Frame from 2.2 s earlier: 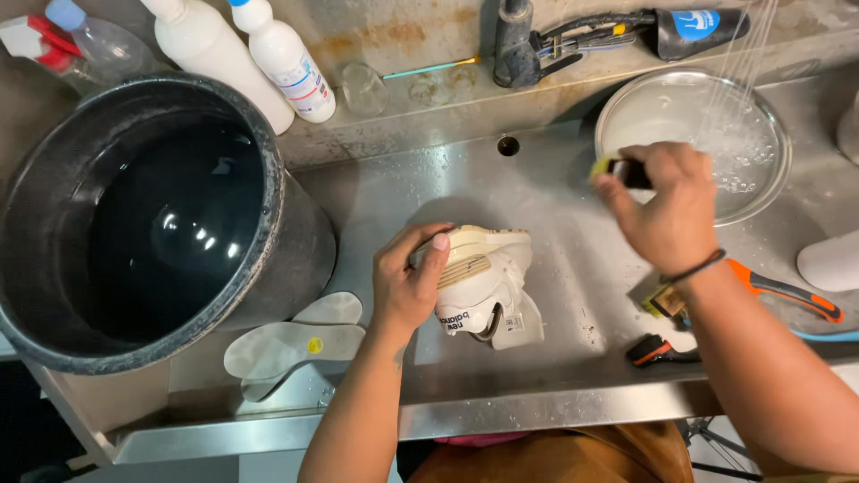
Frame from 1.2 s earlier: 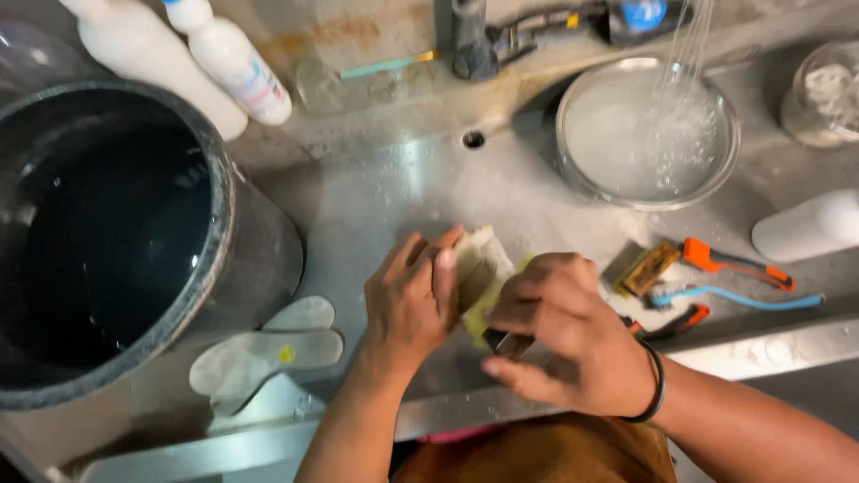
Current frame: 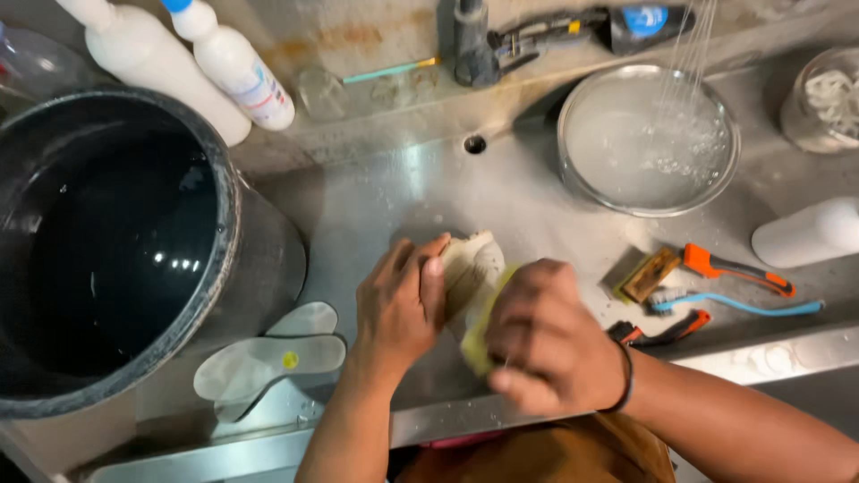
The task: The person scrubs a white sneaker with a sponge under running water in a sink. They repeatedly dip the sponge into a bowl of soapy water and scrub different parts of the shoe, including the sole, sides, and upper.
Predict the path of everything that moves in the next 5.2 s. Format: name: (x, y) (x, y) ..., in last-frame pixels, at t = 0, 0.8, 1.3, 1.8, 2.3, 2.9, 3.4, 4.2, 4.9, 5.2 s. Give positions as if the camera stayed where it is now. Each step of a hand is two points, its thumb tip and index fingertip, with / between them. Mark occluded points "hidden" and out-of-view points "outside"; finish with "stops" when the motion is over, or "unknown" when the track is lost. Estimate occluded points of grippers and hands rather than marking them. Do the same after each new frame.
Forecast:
white New Balance sneaker: (472, 279) (436, 292) (423, 304) (449, 294) (445, 293) (437, 300) (426, 291) (430, 276) (414, 275) (421, 273)
dark scrub brush with yellow bristles: (489, 329) (473, 269) (445, 293) (508, 236) (614, 160) (474, 257) (464, 293) (498, 258) (468, 274) (493, 236)
left hand: (434, 260)/(450, 238) (408, 245)/(406, 247) (411, 259)/(414, 261) (406, 263)/(406, 271) (418, 260)/(412, 249) (408, 259)/(410, 261) (392, 255)/(394, 262) (379, 243)/(384, 268) (359, 241)/(369, 269) (359, 241)/(369, 264)
right hand: (490, 381)/(486, 358) (479, 282)/(463, 248) (448, 319)/(435, 286) (499, 245)/(503, 221) (592, 168)/(611, 154) (468, 275)/(467, 240) (454, 325)/(448, 291) (491, 270)/(492, 244) (460, 295)/(455, 258) (489, 246)/(494, 222)

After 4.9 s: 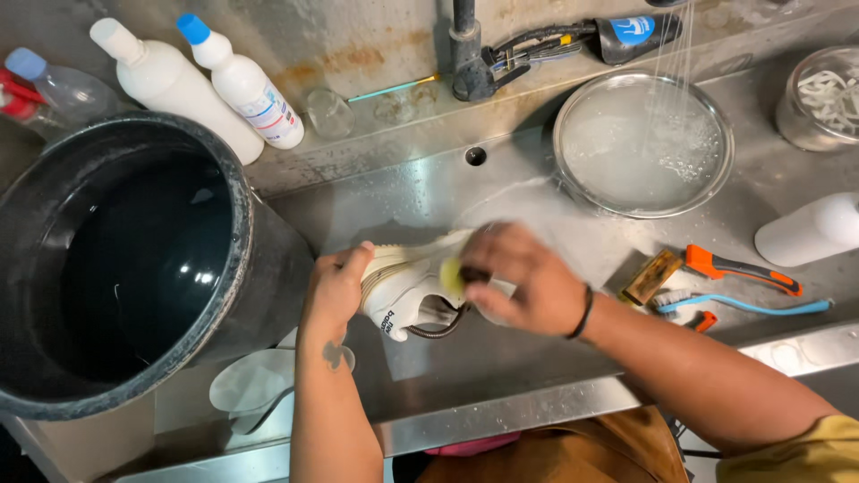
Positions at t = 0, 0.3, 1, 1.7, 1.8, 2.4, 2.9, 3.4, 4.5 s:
white New Balance sneaker: (416, 282) (423, 280) (420, 274) (437, 285) (437, 289) (444, 291) (442, 305) (452, 289) (440, 291)
dark scrub brush with yellow bristles: (464, 275) (490, 241) (499, 229) (597, 165) (544, 185) (499, 241) (470, 263) (607, 166) (501, 243)
left hand: (363, 250)/(373, 277) (363, 250)/(373, 272) (362, 243)/(372, 263) (380, 255)/(386, 280) (383, 255)/(388, 283) (393, 261)/(396, 287) (407, 267)/(410, 281) (402, 258)/(404, 269) (390, 267)/(400, 264)
right hand: (457, 295)/(452, 260) (487, 251)/(491, 228) (493, 234)/(501, 214) (585, 174)/(596, 153) (533, 198)/(540, 172) (493, 245)/(497, 225) (468, 276)/(467, 246) (595, 176)/(607, 167) (496, 252)/(499, 229)

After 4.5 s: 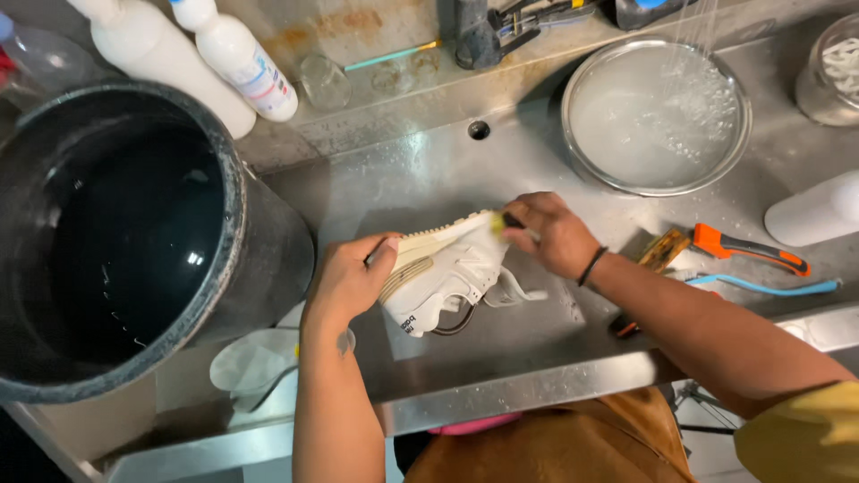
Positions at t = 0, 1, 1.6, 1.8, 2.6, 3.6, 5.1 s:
white New Balance sneaker: (443, 272) (431, 271) (423, 260) (424, 260) (415, 276) (450, 288) (438, 251)
dark scrub brush with yellow bristles: (506, 223) (496, 205) (531, 209) (570, 136) (479, 251) (527, 246) (590, 166)
left hand: (391, 248)/(402, 244) (384, 244)/(387, 246) (371, 237)/(373, 240) (373, 236)/(374, 238) (385, 251)/(380, 258) (420, 280)/(424, 246) (409, 262)/(372, 241)
right hand: (501, 232)/(504, 208) (492, 215)/(499, 194) (520, 217)/(524, 199) (556, 145)/(569, 118) (472, 266)/(472, 239) (521, 249)/(517, 218) (584, 172)/(600, 154)

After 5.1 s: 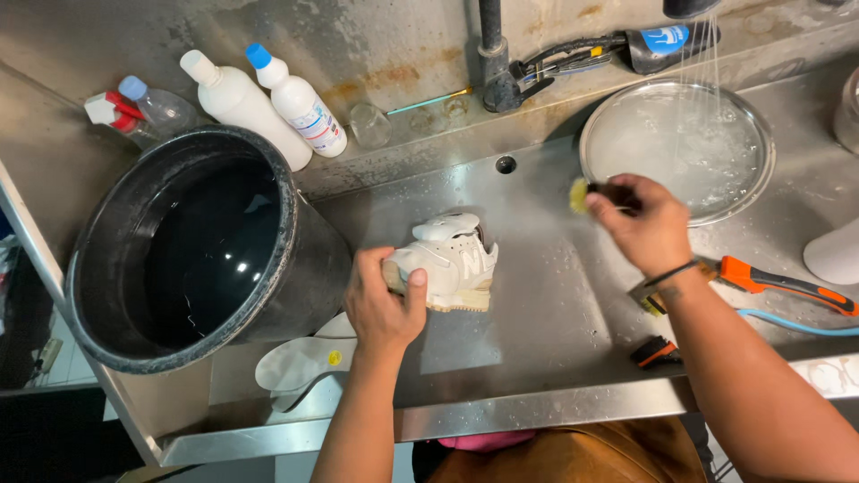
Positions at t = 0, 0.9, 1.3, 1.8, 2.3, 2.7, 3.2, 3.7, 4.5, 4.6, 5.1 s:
white New Balance sneaker: (446, 266) (467, 285) (478, 295) (458, 292) (486, 270) (486, 281) (477, 287) (469, 296) (467, 295) (463, 295) (472, 301)
dark scrub brush with yellow bristles: (599, 196) (527, 255) (535, 249) (634, 172) (511, 298) (523, 297) (573, 223) (549, 214) (510, 270) (502, 292) (553, 239)
left hand: (418, 272)/(391, 256) (452, 334)/(438, 300) (482, 364)/(460, 320) (490, 363)/(437, 308) (512, 330)/(528, 324) (506, 330)/(522, 327) (485, 331)/(477, 325) (463, 349)/(426, 311) (459, 344)/(438, 293) (460, 345)/(441, 300) (448, 363)/(431, 326)
right hand: (592, 201)/(609, 185) (518, 260)/(523, 245) (533, 256)/(539, 235) (622, 184)/(638, 153) (512, 314)/(512, 281) (522, 309)/(521, 285) (569, 236)/(575, 210) (545, 230)/(552, 200) (517, 295)/(508, 258) (510, 318)/(499, 284) (547, 249)/(549, 231)

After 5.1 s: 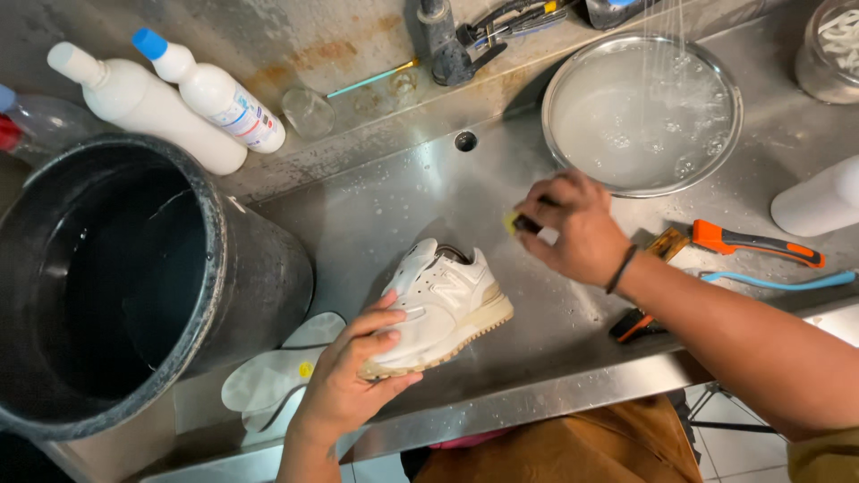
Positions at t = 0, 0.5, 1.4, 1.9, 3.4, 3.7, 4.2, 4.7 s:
white New Balance sneaker: (440, 309) (436, 305) (430, 306) (435, 323) (454, 336) (443, 333) (453, 342) (452, 325)
dark scrub brush with yellow bristles: (523, 223) (502, 240) (507, 239) (508, 241) (482, 285) (476, 313) (617, 159) (526, 249)
left hand: (420, 378)/(396, 344) (414, 357)/(396, 332) (401, 349)/(381, 323) (414, 387)/(397, 365) (473, 421)/(432, 392) (473, 416)/(432, 387) (429, 405)/(416, 405) (421, 369)/(412, 374)
right hand: (517, 234)/(518, 215) (510, 260)/(501, 223) (504, 244)/(501, 228) (506, 251)/(496, 230) (484, 297)/(468, 277) (475, 326)/(465, 301) (602, 166)/(613, 149) (521, 256)/(522, 238)

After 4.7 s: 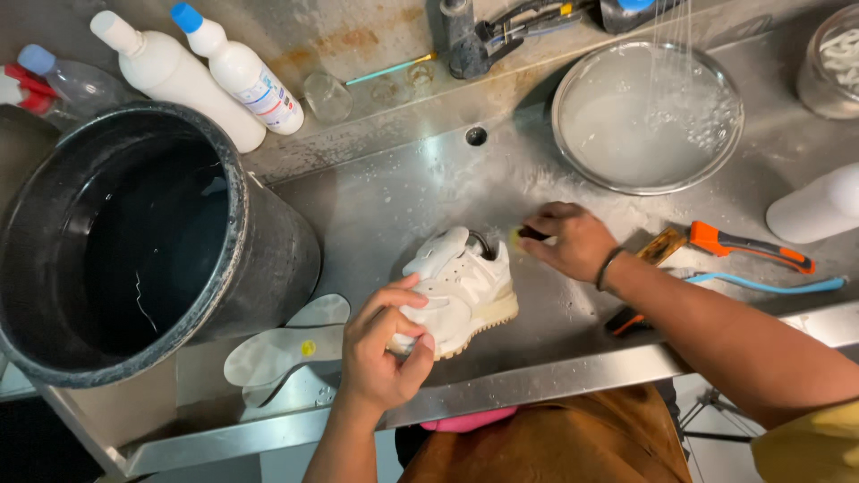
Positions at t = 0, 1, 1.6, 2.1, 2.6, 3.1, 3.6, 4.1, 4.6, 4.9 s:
white New Balance sneaker: (456, 295) (438, 271) (444, 276) (457, 273) (464, 277) (431, 270) (431, 248) (444, 254) (452, 262) (451, 272)
dark scrub brush with yellow bristles: (528, 235) (481, 268) (543, 179) (483, 246) (503, 258) (510, 244) (608, 143) (574, 162) (507, 229) (531, 193)
left hand: (425, 334)/(416, 340) (409, 282)/(406, 295) (399, 290)/(399, 302) (437, 293)/(428, 273) (435, 294)/(429, 285) (373, 268)/(369, 245) (355, 211)/(354, 212) (391, 219)/(371, 199) (406, 229)/(380, 203) (407, 241)/(381, 221)
right hand: (522, 241)/(524, 224) (477, 277)/(474, 250) (538, 192)/(543, 166) (489, 270)/(481, 228) (504, 266)/(502, 247) (509, 253)/(504, 222) (596, 157)/(615, 124) (574, 164)/(579, 140) (505, 240)/(505, 211) (525, 203)/(530, 175)

